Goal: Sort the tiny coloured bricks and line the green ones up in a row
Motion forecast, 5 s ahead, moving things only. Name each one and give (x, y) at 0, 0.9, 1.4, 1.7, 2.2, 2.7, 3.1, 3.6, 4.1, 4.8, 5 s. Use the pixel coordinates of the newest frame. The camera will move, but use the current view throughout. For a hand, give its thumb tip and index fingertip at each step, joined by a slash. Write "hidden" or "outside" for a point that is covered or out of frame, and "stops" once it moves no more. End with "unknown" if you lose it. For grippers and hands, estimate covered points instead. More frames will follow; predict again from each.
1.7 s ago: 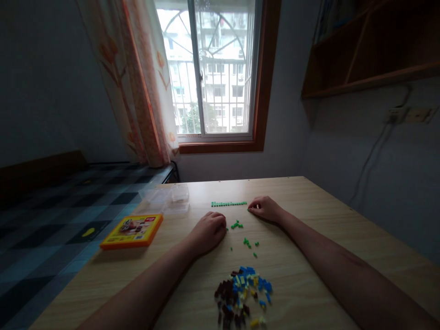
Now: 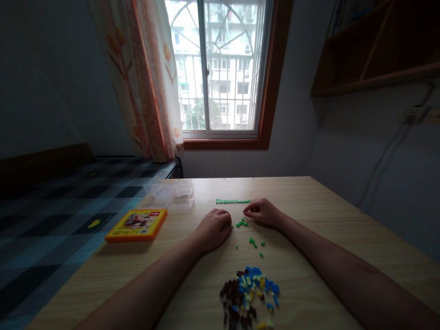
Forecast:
tiny green brick: (243, 220) (260, 200) (256, 201) stops
right hand: (246, 213)/(244, 213) (262, 199)/(261, 200) (258, 201)/(257, 202) (258, 201)/(257, 202) (256, 203)/(255, 203) (249, 225)/(248, 223) (249, 226)/(246, 224) (249, 225)/(246, 223) (249, 225)/(246, 224) (253, 224)/(252, 223) (254, 226)/(253, 224)

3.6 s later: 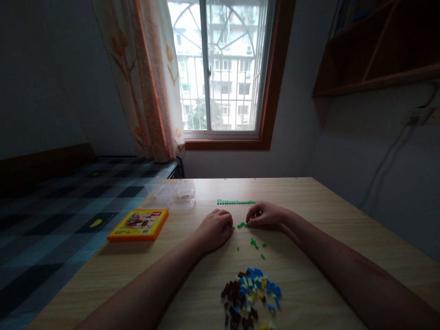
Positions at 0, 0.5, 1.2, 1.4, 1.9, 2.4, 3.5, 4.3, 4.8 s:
tiny green brick: (247, 225) (247, 225) (251, 224) (252, 225) (251, 226) (251, 224) (260, 202) (259, 202) hidden
right hand: (250, 225)/(247, 224) (250, 225)/(247, 225) (254, 225)/(253, 224) (255, 227)/(254, 225) (253, 227)/(252, 225) (252, 225)/(250, 224) (262, 202)/(260, 203) (261, 200)/(261, 202) (247, 219)/(248, 219)

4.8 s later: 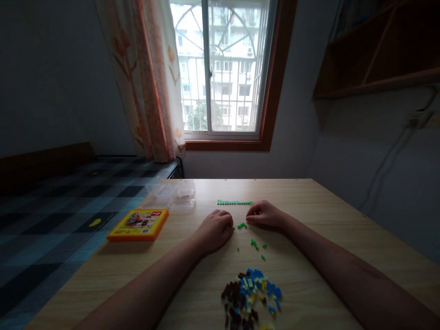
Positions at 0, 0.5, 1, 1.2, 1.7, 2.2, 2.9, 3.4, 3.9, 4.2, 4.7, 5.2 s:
tiny green brick: (245, 226) (248, 224) (250, 224) (249, 224) (258, 203) (262, 203) (262, 203) hidden hidden hidden hidden hidden
right hand: (247, 219)/(248, 220) (249, 225)/(249, 224) (252, 225)/(249, 224) (252, 224)/(249, 224) (259, 206)/(258, 207) (264, 203)/(263, 203) (263, 204)/(262, 203) (249, 217)/(248, 216) (249, 220)/(244, 220) (248, 221)/(245, 220) (250, 222)/(247, 221) (250, 222)/(248, 222)

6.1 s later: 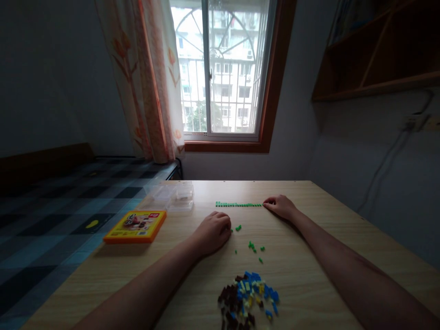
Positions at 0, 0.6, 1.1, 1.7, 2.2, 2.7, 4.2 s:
tiny green brick: (240, 226) (240, 226) (240, 226) (240, 226) (239, 226) (241, 225) (247, 219)
right hand: (265, 205)/(264, 205) (264, 205)/(264, 205) (264, 205)/(263, 206) (248, 214)/(247, 215) (243, 227)/(240, 227) (250, 223)/(239, 221) (249, 219)/(247, 218)

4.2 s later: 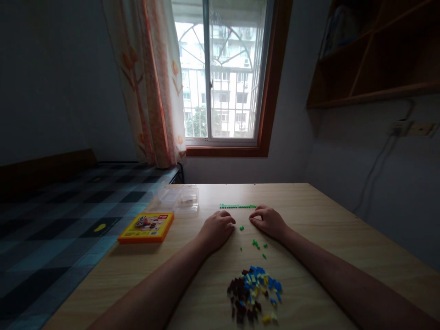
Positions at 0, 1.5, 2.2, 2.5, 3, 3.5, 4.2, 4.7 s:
tiny green brick: (250, 219) (266, 205) stops
right hand: (251, 219)/(249, 218) (267, 204)/(266, 206) (268, 205)/(266, 206) (267, 205)/(266, 206) (268, 205)/(266, 206) (267, 205)/(266, 206) (267, 205)/(266, 206) (251, 217)/(248, 217)

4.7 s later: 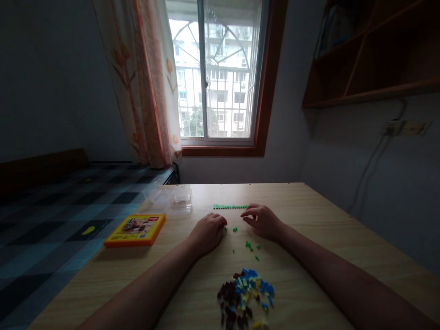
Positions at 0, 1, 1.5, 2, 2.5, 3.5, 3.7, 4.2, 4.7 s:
tiny green brick: (236, 229) (239, 228) (244, 217) (265, 203) (264, 205) stops
right hand: (246, 218)/(242, 219) (241, 229)/(241, 230) (247, 216)/(246, 218) (266, 203)/(266, 204) (265, 205)/(264, 207) (264, 205)/(264, 207) (265, 205)/(264, 207) (265, 205)/(264, 207) (235, 224)/(232, 224)

